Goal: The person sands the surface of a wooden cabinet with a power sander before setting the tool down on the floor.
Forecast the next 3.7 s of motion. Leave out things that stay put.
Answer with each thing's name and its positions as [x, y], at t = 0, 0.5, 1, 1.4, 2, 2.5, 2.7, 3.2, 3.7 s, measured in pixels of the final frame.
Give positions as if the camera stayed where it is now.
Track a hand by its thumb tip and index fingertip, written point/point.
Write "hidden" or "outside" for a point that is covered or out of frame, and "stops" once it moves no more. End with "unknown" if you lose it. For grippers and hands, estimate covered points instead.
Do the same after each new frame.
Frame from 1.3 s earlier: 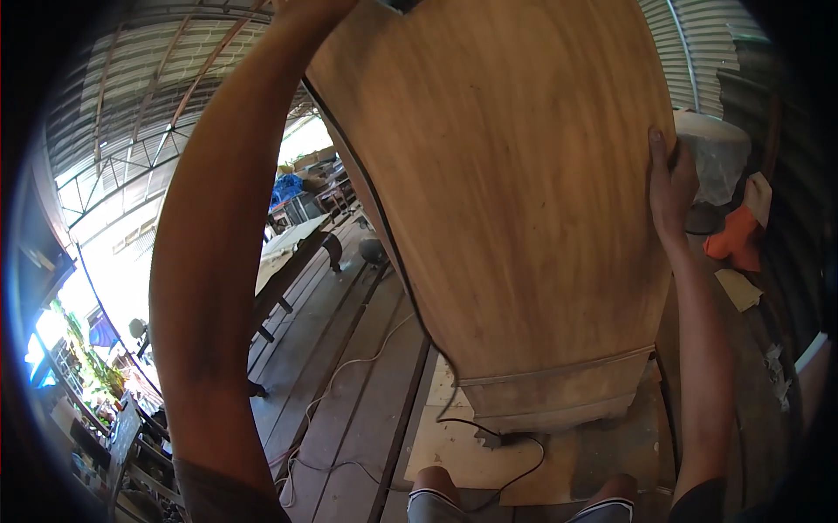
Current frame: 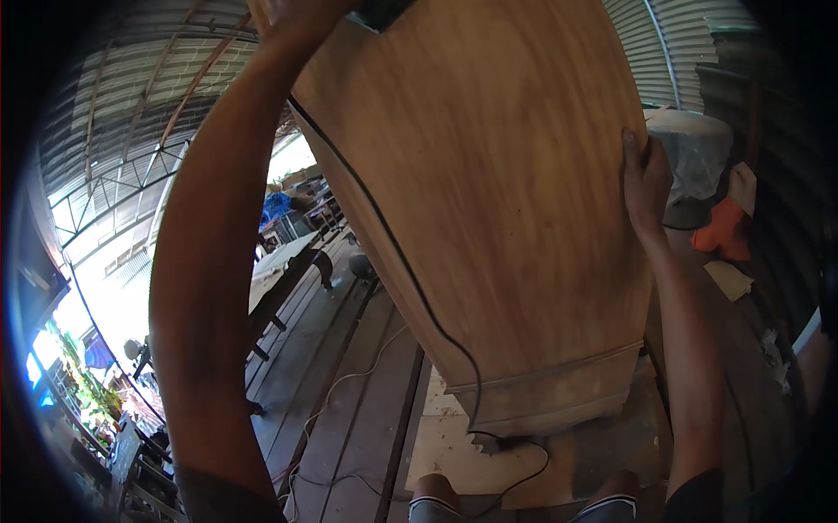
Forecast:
green and black corded power sander: [376, 10] [364, 15] [362, 15] [364, 15] [350, 21] [388, 150] [358, 167] [272, 60] [336, 185]
left hand: outside outside outside outside outside [408, 166]/[360, 124] [378, 185]/[328, 147] [261, 24]/[219, 23] [359, 190]/[307, 165]

